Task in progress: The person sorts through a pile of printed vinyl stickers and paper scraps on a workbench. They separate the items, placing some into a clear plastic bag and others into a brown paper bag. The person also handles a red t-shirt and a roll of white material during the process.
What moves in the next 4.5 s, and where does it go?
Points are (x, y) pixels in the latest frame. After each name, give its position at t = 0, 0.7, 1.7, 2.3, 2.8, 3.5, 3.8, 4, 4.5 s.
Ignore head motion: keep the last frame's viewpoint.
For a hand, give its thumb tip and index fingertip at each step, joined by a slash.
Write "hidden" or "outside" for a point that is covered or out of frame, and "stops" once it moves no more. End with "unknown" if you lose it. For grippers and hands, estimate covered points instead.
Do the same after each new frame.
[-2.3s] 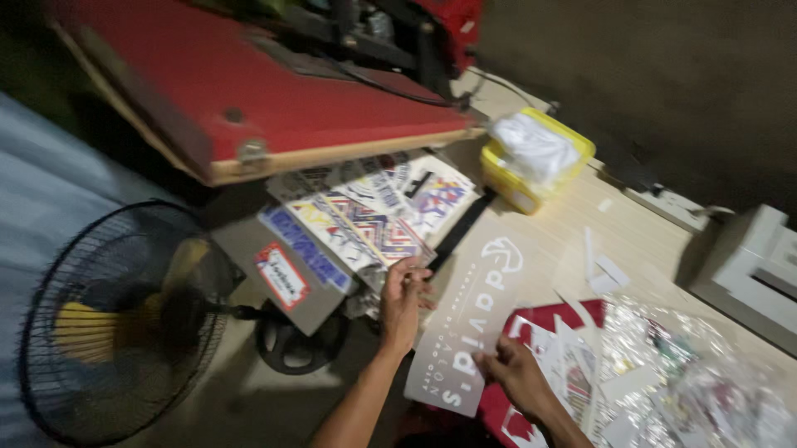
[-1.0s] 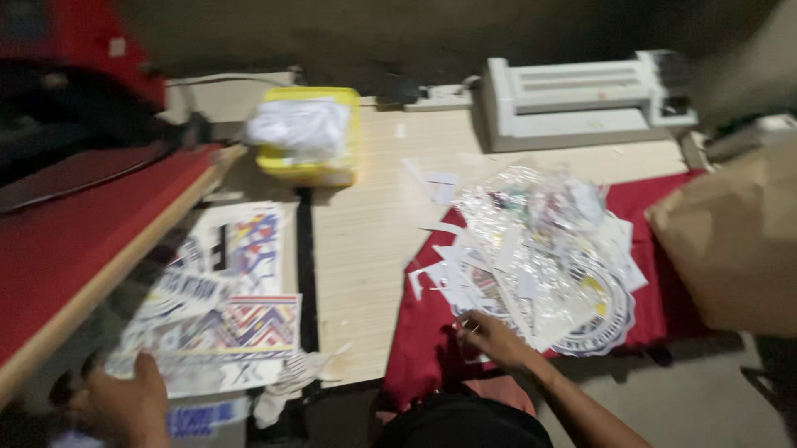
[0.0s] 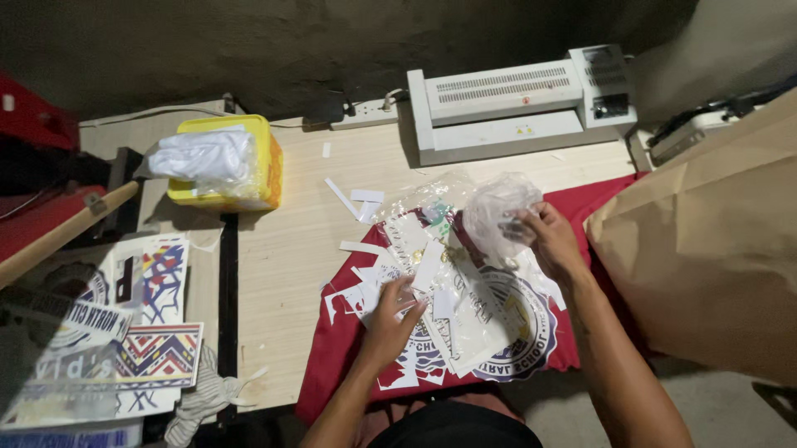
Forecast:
small crumpled cloudy plastic bag: (501, 214) (392, 205) (399, 225) (393, 279) (376, 329) (335, 373) (356, 366) (368, 358) (365, 336)
clear plastic bag with gold lettering: (448, 249) (448, 249) (448, 249) (448, 249) (448, 249) (448, 249) (464, 239) (471, 236) (516, 155)
left hand: (423, 305)/(411, 277) (381, 221)/(380, 213) (342, 269)/(345, 266) (325, 324)/(314, 315) (385, 345)/(381, 316) (329, 369)/(334, 359) (360, 346)/(363, 347) (358, 335)/(370, 330) (358, 308)/(370, 305)
right hand: (524, 213)/(525, 214) (501, 235)/(511, 207) (470, 216)/(450, 215) (459, 307)/(465, 297) (404, 336)/(398, 320) (517, 280)/(542, 254) (523, 261)/(528, 258) (539, 247)/(534, 236) (615, 185)/(607, 186)

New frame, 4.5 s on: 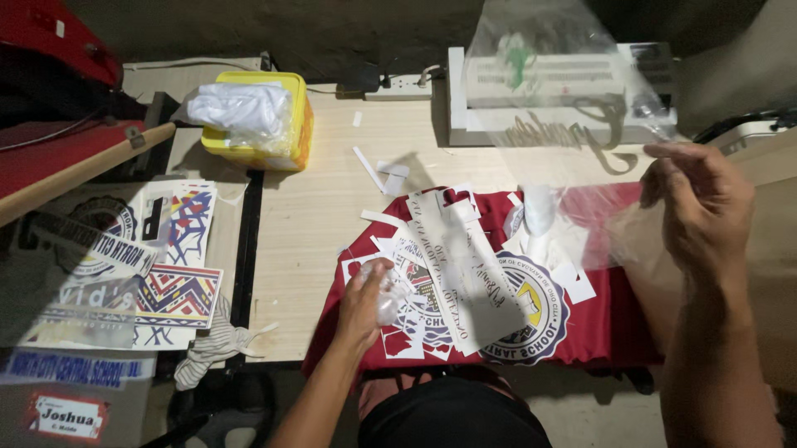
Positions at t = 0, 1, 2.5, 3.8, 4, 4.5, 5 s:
small crumpled cloudy plastic bag: (384, 296) (386, 269) hidden hidden hidden hidden hidden
clear plastic bag with gold lettering: (567, 124) (437, 239) (361, 246) (332, 221) (332, 220) (332, 198) (259, 206)
white paper cutout scrap: (461, 203) (461, 203) (461, 203) (461, 203) (452, 183) hidden (222, 191)
left hand: (381, 266)/(393, 266) (411, 269)/(393, 276) (342, 272)/(338, 264) (284, 258)/(275, 213) (289, 259)/(284, 213) (318, 235)/(318, 179) (199, 255)/(171, 190)
right hand: (664, 163)/(656, 163) (469, 259)/(464, 248) (396, 251)/(380, 235) (468, 210)/(476, 210) (473, 199)/(475, 197) (423, 209)/(416, 197) (390, 113)/(392, 97)

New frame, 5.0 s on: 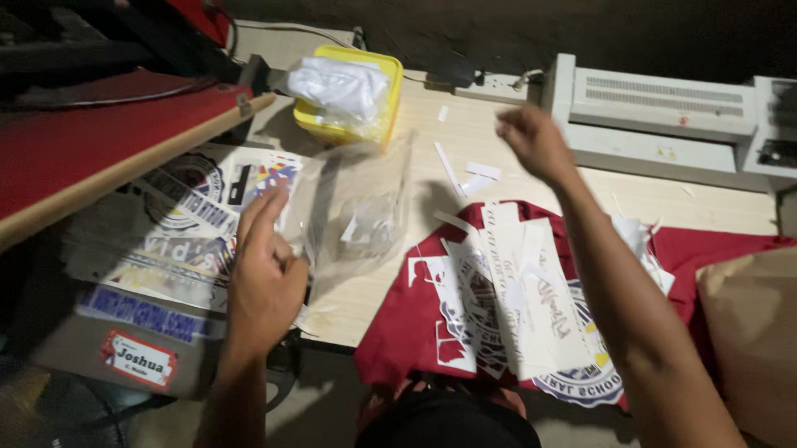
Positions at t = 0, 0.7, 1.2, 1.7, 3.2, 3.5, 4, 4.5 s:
clear plastic bag with gold lettering: (355, 214) (341, 211) (356, 190) (379, 166) (358, 162) (361, 153) (378, 147) (364, 145)
white paper cutout scrap: (367, 227) (331, 201) (322, 176) hidden hidden hidden hidden hidden
bunch of white paper strips: (468, 175) (449, 169) (487, 138) (353, 165) (342, 166) (340, 156) hidden hidden
left hand: (295, 260)/(283, 191) (276, 262)/(269, 192) (303, 234)/(295, 164) (347, 211)/(332, 136) (301, 209)/(301, 148) (304, 194)/(306, 138) (328, 195)/(322, 130) (314, 197)/(304, 136)
right hand: (495, 133)/(499, 115) (465, 179)/(467, 176) (493, 147)/(488, 140) (396, 198)/(369, 163) (503, 164)/(515, 166) (498, 165)/(507, 167) (448, 124)/(456, 122) (444, 117)/(444, 118)

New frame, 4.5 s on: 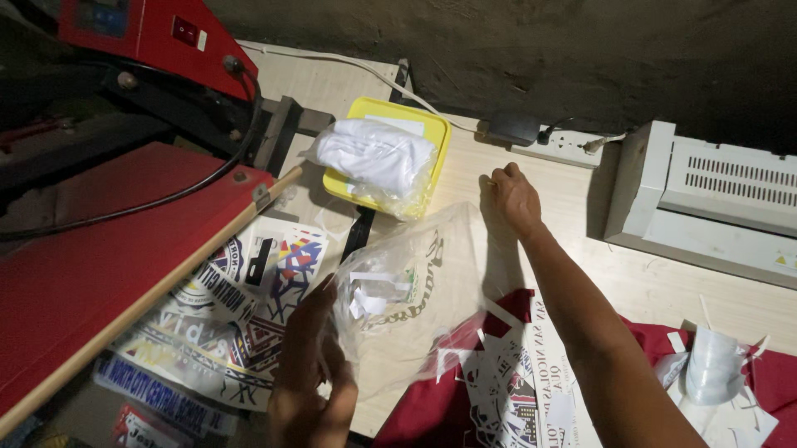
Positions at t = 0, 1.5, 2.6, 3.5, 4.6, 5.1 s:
clear plastic bag with gold lettering: (405, 292) (366, 338) (395, 431) outside outside outside
white paper strip: (501, 312) (501, 312) (501, 312) outside hidden hidden
angular white paper offcut: (453, 362) (453, 362) (453, 362) (453, 362) (501, 362) outside
left hand: (340, 364)/(328, 292) (302, 392)/(289, 323) outside/(309, 384) outside outside outside
right hand: (494, 180)/(494, 179) (482, 265)/(507, 240) (548, 359)/(545, 345) outside (494, 368)/(493, 357) outside

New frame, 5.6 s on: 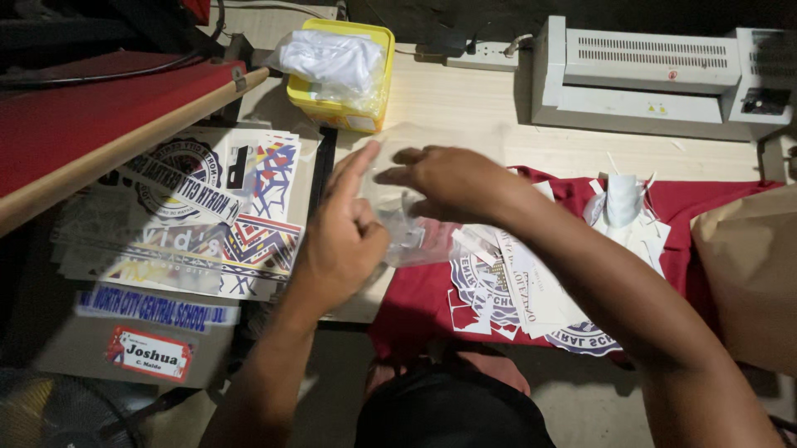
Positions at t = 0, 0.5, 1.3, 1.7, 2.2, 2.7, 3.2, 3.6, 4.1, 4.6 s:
clear plastic bag with gold lettering: (430, 205) (412, 206) (421, 211) (423, 210) (431, 215) (474, 229) (446, 214) (447, 212) (462, 216) (453, 202)
notched white paper offcut: (468, 314) (468, 314) (468, 314) (463, 321) (538, 251) (463, 226) hidden hidden hidden hidden
long white paper strip: hidden (528, 256) (528, 256) (528, 256) hidden hidden hidden (514, 261) (570, 201) (441, 220)
left hand: (378, 228)/(370, 143) (355, 247)/(349, 165) (369, 254)/(364, 172) (371, 254)/(366, 175) (381, 255)/(378, 174) (417, 249)/(422, 167) (393, 253)/(391, 171) (395, 252)/(395, 169) (412, 250)/(415, 166) (400, 236)/(392, 149)
right hand: (404, 199)/(371, 171) (475, 264)/(478, 246) (475, 322)/(473, 315) (466, 349)/(466, 325) (524, 253)/(519, 243) (453, 216)/(431, 195) (511, 271)/(522, 221) (518, 265)/(513, 254) (597, 195)/(597, 192) (439, 224)/(422, 200)

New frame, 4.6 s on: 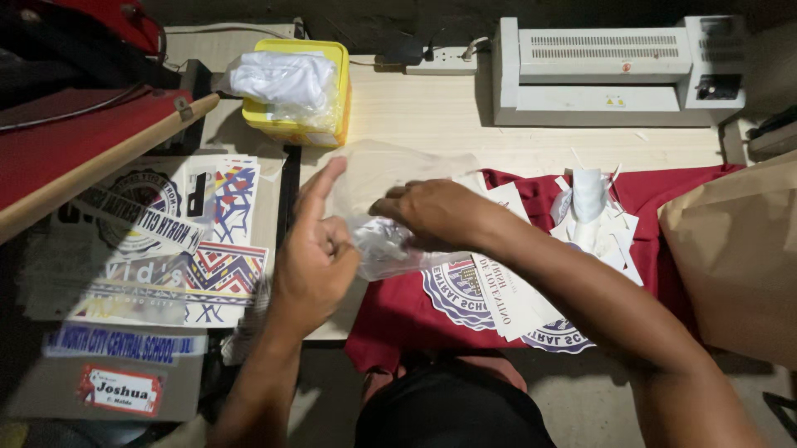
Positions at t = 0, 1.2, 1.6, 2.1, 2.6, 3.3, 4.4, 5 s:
clear plastic bag with gold lettering: (398, 212) (378, 207) (379, 208) (411, 202) (489, 176) (579, 162) (581, 170) (639, 178)
white sheet with cursive lettering: (529, 280) (517, 255) (516, 227) (514, 274) stops
folded white paper offcuts: (629, 268) (629, 268) (629, 268) (629, 268) (629, 268) (678, 248) (657, 209) outside
left hand: (349, 249)/(332, 163) (331, 253)/(318, 168) (333, 252)/(324, 166) (352, 233)/(344, 141) (431, 216)/(429, 116) (519, 186)/(529, 99) (524, 196)/(530, 112) (586, 201)/(616, 118)
right hand: (396, 232)/(378, 209) (469, 250)/(466, 241) (516, 203)/(516, 192) (482, 210)/(479, 187) (627, 220)/(638, 208) (646, 262)/(651, 257) (644, 215)/(645, 215) (793, 149)/(755, 149)

